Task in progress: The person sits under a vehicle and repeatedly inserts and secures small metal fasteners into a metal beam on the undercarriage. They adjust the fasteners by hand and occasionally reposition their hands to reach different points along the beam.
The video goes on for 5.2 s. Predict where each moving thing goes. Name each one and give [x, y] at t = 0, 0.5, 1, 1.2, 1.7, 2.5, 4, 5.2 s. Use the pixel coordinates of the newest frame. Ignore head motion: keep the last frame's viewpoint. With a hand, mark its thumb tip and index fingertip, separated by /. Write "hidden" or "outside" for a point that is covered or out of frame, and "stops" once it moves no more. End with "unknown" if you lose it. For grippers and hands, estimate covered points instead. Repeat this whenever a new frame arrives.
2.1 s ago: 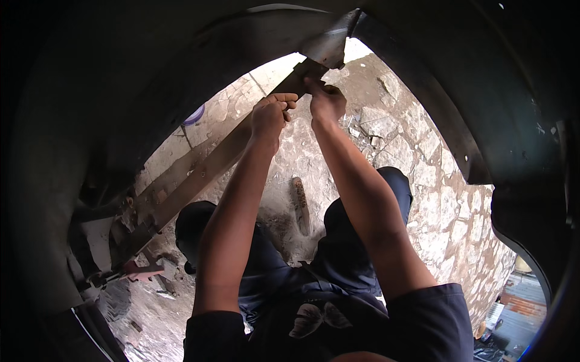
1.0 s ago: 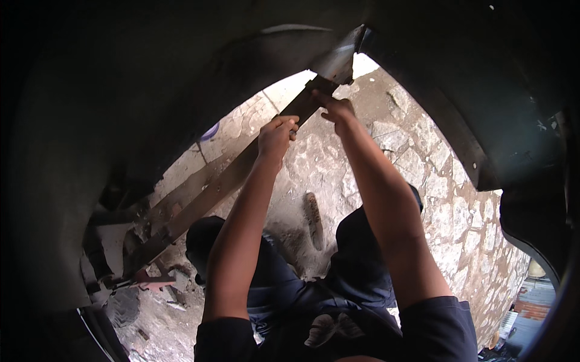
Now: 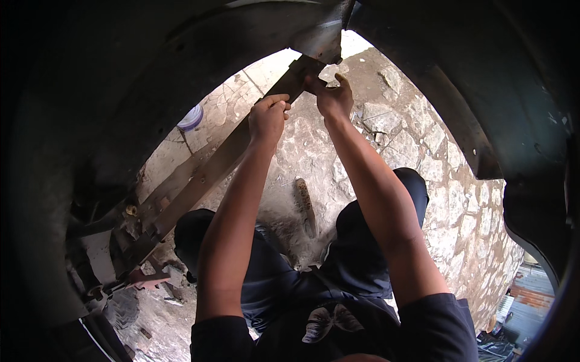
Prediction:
small reddish-brown piece of sandpaper: [309, 81] [308, 80] [303, 103] [310, 122] [310, 155] [308, 156] [311, 78] hidden
left hand: [282, 103]/[287, 98] [279, 104]/[284, 99] [281, 104]/[283, 102] [303, 122]/[305, 120] [297, 155]/[301, 148] [306, 163]/[309, 149] [302, 74]/[305, 74] [298, 65]/[294, 65]
right hand: [304, 78]/[337, 77] [304, 77]/[329, 75] [299, 99]/[308, 97] [313, 119]/[312, 118] [316, 156]/[321, 144] [313, 159]/[316, 158] [314, 80]/[317, 75] [387, 126]/[385, 114]

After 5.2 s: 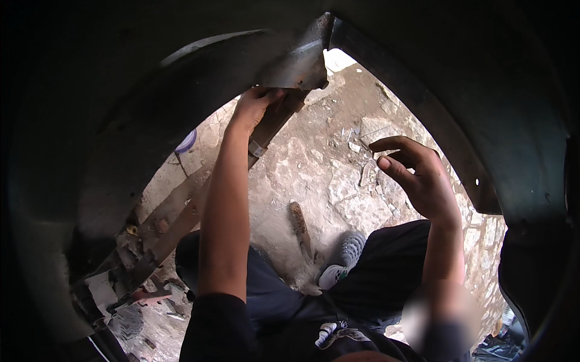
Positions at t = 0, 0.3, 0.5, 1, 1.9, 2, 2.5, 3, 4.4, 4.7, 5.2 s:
small reddish-brown piece of sandpaper: hidden hidden hidden hidden hidden hidden hidden hidden hidden [299, 130] [320, 198]
left hand: [284, 88]/[282, 87] [283, 91]/[282, 87] [284, 87]/[282, 86] [288, 88]/[286, 89] [294, 86]/[283, 80] [290, 83]/[283, 84] [286, 83]/[282, 82] [285, 87]/[285, 85] [284, 86]/[276, 84] [298, 128]/[290, 125] [318, 205]/[320, 198]
right hand: [376, 164]/[376, 148] [377, 160]/[376, 148] [376, 166]/[375, 146] [349, 159]/[349, 141] [400, 143]/[377, 127] [416, 137]/[376, 120] [419, 156]/[371, 128] [363, 174]/[345, 144] [341, 187]/[343, 153] [337, 220]/[335, 187] [318, 199]/[323, 194]

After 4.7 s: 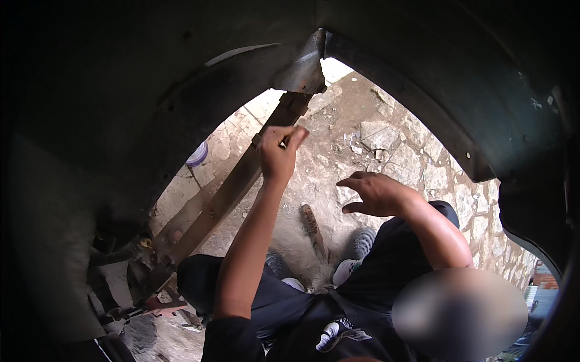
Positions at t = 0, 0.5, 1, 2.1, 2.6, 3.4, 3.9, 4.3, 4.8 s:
small reddish-brown piece of sandpaper: [302, 133] [327, 195] [327, 194] [325, 175] [309, 190] [312, 191] [324, 159] [306, 110] [304, 106]
left hand: [301, 131]/[294, 130] [326, 201]/[327, 196] [333, 204]/[340, 202] [315, 202]/[310, 190] [307, 195]/[308, 188] [313, 199]/[311, 191] [296, 177]/[294, 171] [290, 136]/[264, 109] [289, 137]/[266, 112]
right hand: [344, 210]/[339, 182] [325, 194]/[329, 191] [329, 190]/[325, 194] [323, 173]/[325, 167] [308, 193]/[304, 188] [312, 196]/[311, 180] [325, 158]/[326, 150] [308, 104]/[309, 103] [305, 101]/[311, 106]

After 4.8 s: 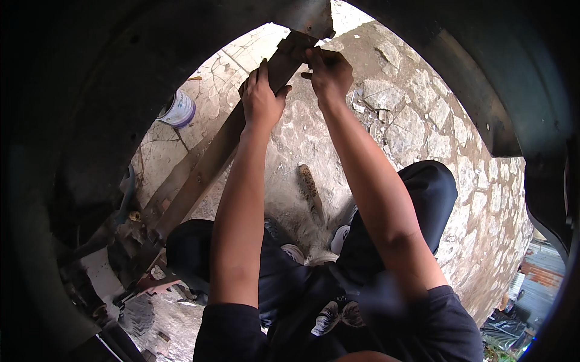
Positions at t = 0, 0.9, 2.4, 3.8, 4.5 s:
small reddish-brown piece of sandpaper: [308, 54] [297, 52] [316, 74] [320, 105] [298, 56]
right hand: [310, 49]/[315, 55] [291, 50]/[297, 58] [325, 67]/[324, 62] [323, 100]/[313, 106] [296, 54]/[310, 62]

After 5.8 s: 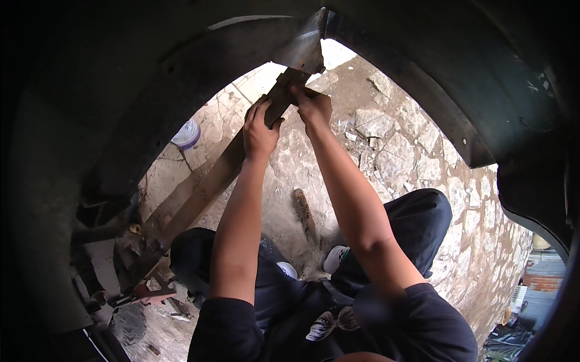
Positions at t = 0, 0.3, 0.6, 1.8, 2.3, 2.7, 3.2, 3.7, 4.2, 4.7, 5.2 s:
small reddish-brown piece of sandpaper: [294, 89] [293, 88] [287, 87] [320, 126] [306, 93] [304, 96] [330, 132] [325, 154] [310, 107] [275, 89] hidden
right hand: [291, 85]/[297, 92] [291, 85]/[293, 93] [285, 88]/[293, 95] [319, 124]/[319, 120] [307, 92]/[302, 91] [311, 92]/[303, 90] [335, 132]/[328, 126] [335, 156]/[331, 144] [314, 122]/[320, 117] [304, 149]/[303, 131] [314, 156]/[314, 139]

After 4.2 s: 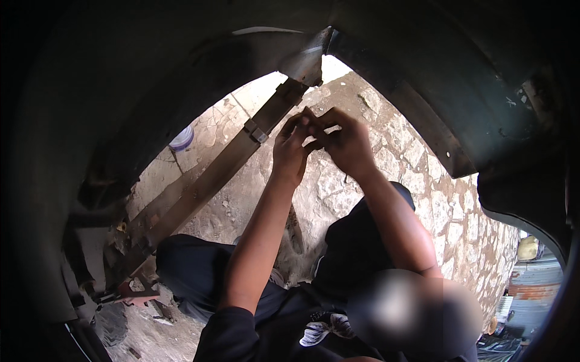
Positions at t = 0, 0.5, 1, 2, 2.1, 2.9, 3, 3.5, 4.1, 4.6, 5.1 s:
small reddish-brown piece of sandpaper: [309, 116] [275, 96] hidden hidden hidden hidden hidden hidden [289, 99] [290, 98] [293, 136]
left hand: [301, 117]/[309, 116] [276, 93]/[270, 94] [278, 84]/[266, 84] [285, 88]/[269, 89] [283, 84]/[267, 85] [283, 91]/[271, 94] [280, 88]/[270, 92] [283, 89]/[270, 91] [290, 95]/[275, 99] [292, 95]/[277, 99] [294, 132]/[284, 130]
right hand: [313, 130]/[318, 126] [301, 155]/[300, 138] [309, 162]/[310, 146] [322, 179]/[322, 158] [320, 178]/[321, 158] [335, 177]/[331, 167] [334, 175]/[330, 165] [329, 176]/[329, 165] [335, 174]/[331, 161] [337, 174]/[333, 161] [327, 173]/[325, 158]

